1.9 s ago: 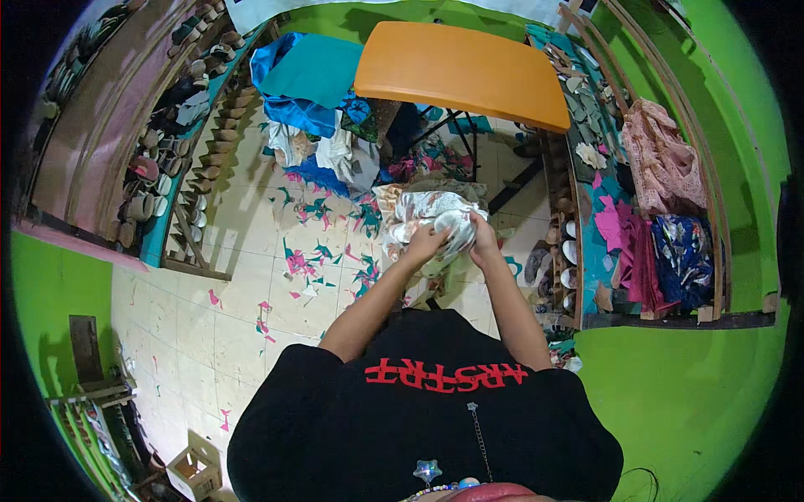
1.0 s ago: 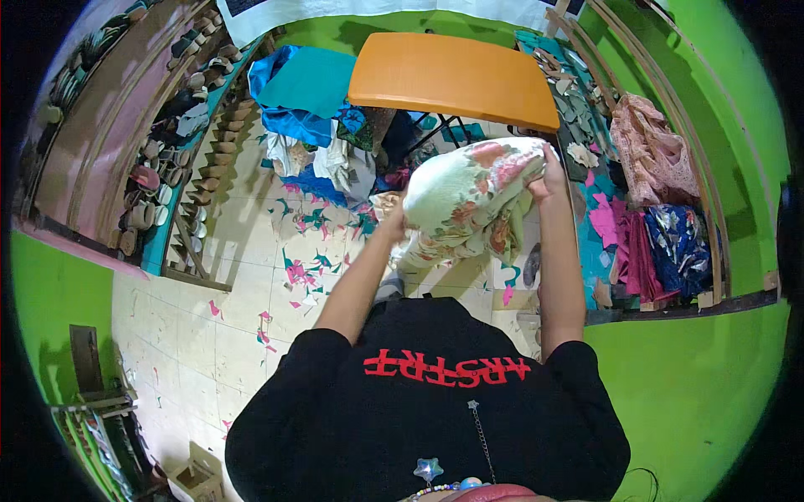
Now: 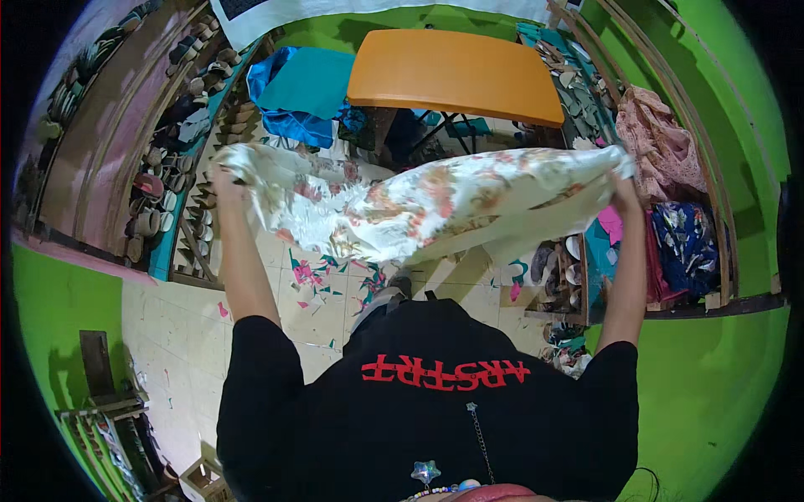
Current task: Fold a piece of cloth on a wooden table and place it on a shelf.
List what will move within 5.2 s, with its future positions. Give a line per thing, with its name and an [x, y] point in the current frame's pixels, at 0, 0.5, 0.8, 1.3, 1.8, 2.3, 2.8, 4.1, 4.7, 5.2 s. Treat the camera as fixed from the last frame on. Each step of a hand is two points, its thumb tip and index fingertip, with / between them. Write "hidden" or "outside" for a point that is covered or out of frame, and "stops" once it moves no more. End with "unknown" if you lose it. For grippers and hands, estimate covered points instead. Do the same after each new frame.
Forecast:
white floral satin cloth: [427, 205] [425, 241] [422, 243] [447, 183] [424, 166] [429, 202] [444, 196] [439, 129] [415, 91] [427, 62]
left hand: [210, 164]/[220, 157] [235, 144]/[249, 143] [344, 157]/[331, 158] [424, 169]/[427, 164] [379, 125]/[375, 113] [292, 205]/[281, 204] [373, 147]/[386, 151] [333, 33]/[335, 24] outside outside
right hand: [600, 168]/[599, 162] [601, 140]/[600, 130] [527, 148]/[522, 145] [495, 141]/[505, 136] [517, 136]/[512, 142] [566, 212]/[567, 201] [542, 155]/[532, 157] [587, 65]/[577, 55] [447, 135]/[458, 123] [580, 18]/[580, 15]

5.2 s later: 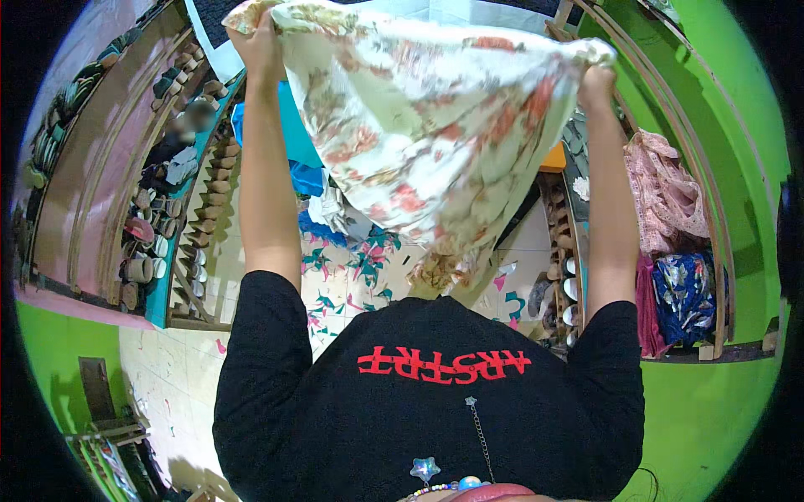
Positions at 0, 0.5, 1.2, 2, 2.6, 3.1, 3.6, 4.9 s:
white floral satin cloth: [421, 125] [435, 124] [437, 184] [423, 150] [421, 176] [422, 170] [416, 199] [484, 24]
left hand: [272, 8]/[261, 2] [274, 24]/[268, 24] [437, 121]/[438, 106] [406, 83]/[413, 72] [406, 121]/[407, 105] [341, 79]/[340, 72] [316, 105]/[298, 81] outside
right hand: [594, 60]/[593, 55] [593, 71]/[589, 66] [476, 134]/[477, 106] [442, 156]/[453, 121] [464, 152]/[473, 145] [512, 169]/[518, 148] [610, 133]/[602, 141] outside

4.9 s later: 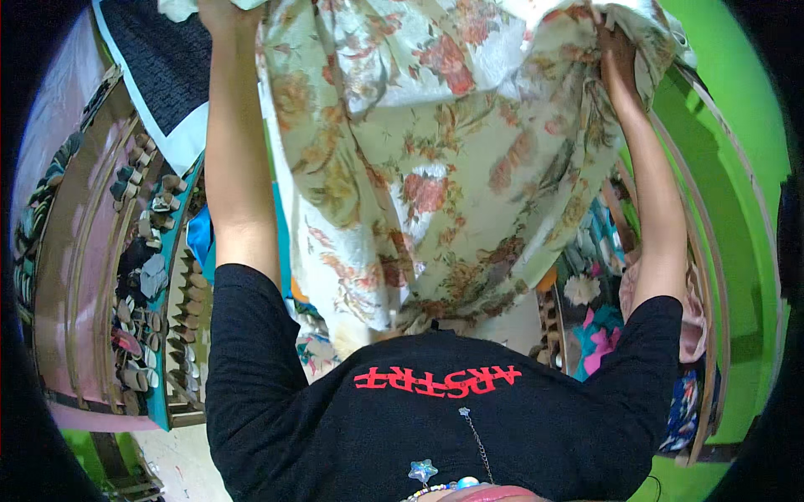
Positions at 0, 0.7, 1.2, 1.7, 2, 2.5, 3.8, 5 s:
white floral satin cloth: [446, 157] [419, 233] [405, 234] [397, 253] [393, 264] [391, 270] [410, 294] [415, 315]
left hand: outside [369, 240]/[348, 221] [335, 298]/[309, 293] [328, 310]/[331, 310] [329, 315]/[325, 303] [324, 352]/[315, 340] [412, 366]/[392, 348] [403, 395]/[388, 372]
right hand: [595, 38]/[601, 14] [466, 235]/[474, 214] [411, 297]/[417, 277] [343, 349]/[349, 327] [347, 321]/[348, 321] [409, 287]/[429, 280] [373, 313]/[386, 306] [421, 355]/[421, 359]

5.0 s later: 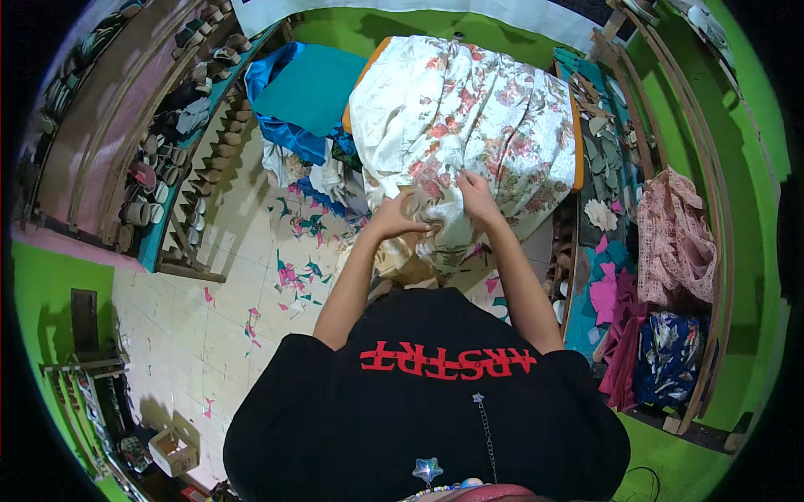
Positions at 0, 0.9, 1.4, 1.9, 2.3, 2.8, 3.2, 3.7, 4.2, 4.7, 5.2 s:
white floral satin cloth: [459, 141] [455, 145] [449, 145] [439, 150] [419, 168] [419, 177] [407, 175] [388, 193] [404, 179] [413, 186] [408, 187]
left hand: [420, 227]/[412, 204] [409, 217]/[411, 210] [425, 233]/[401, 185] [350, 262]/[351, 255] [329, 286]/[324, 276] [321, 303]/[317, 299] [309, 272]/[317, 265] [297, 266]/[288, 236] [302, 260]/[304, 258] [333, 273]/[337, 267] [327, 277]/[333, 278]
right hand: [455, 176]/[453, 185] [448, 213]/[443, 202] [431, 220]/[432, 216] [403, 220]/[403, 215] [405, 219]/[409, 221] [443, 203]/[451, 203] [435, 215]/[452, 209] [437, 211]/[438, 203] [450, 229]/[460, 220] [351, 236]/[356, 221] [347, 289]/[335, 276]

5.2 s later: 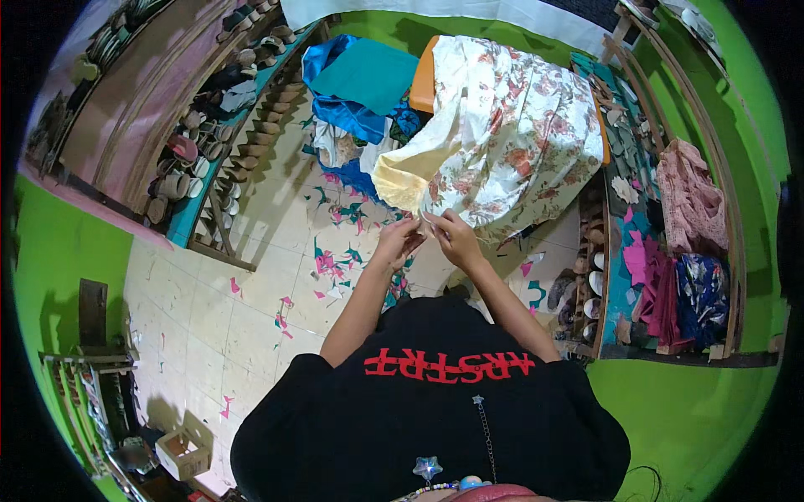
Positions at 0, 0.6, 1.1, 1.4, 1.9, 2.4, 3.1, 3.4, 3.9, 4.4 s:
white floral satin cloth: [496, 136] [513, 142] [533, 147] [531, 159] [527, 157] [514, 152] [510, 152] [515, 138] [520, 126] [534, 117]
left hand: [415, 220]/[420, 223] [450, 228]/[449, 228] [467, 205]/[467, 204] [436, 216]/[436, 216] [451, 210]/[447, 208] [496, 238]/[492, 232] [444, 229]/[452, 215] [478, 247]/[491, 246] [494, 202]/[505, 199] [511, 142]/[530, 127]
right hand: [437, 229]/[428, 215] [449, 252]/[475, 223] [506, 263]/[525, 249] [521, 269]/[520, 263] [525, 284]/[522, 281] [511, 247]/[513, 249] [537, 251]/[532, 247] [496, 230]/[506, 217] [539, 224]/[534, 220] [550, 201]/[536, 197]

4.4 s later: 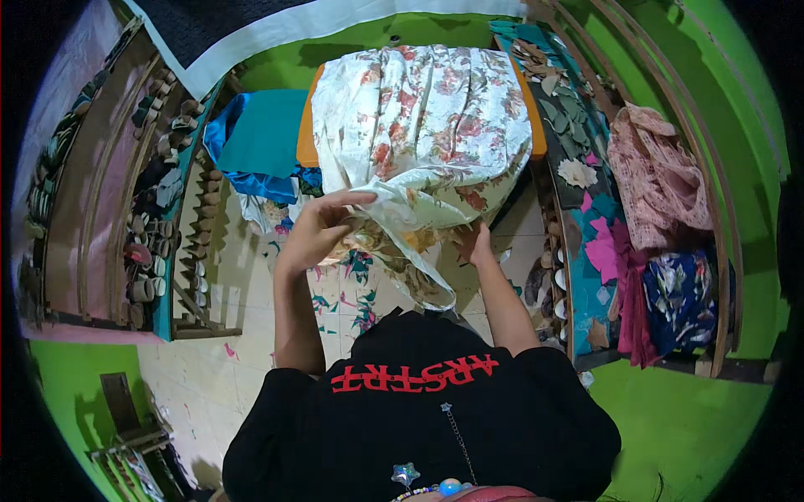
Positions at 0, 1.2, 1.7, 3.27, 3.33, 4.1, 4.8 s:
white floral satin cloth: [417, 144] [409, 154] [405, 164] [417, 123] [425, 119] [426, 143] [417, 172]
left hand: [354, 227]/[373, 199] [322, 224]/[335, 191] [333, 224]/[346, 199] [378, 223]/[381, 214] [373, 215]/[373, 206] [363, 186]/[355, 193] [407, 282]/[411, 270]
right hand: [479, 219]/[463, 218] [451, 250]/[448, 253] [416, 282]/[412, 291] [496, 229]/[494, 234] [489, 235]/[489, 239] [459, 233]/[464, 232] [557, 302]/[558, 299]

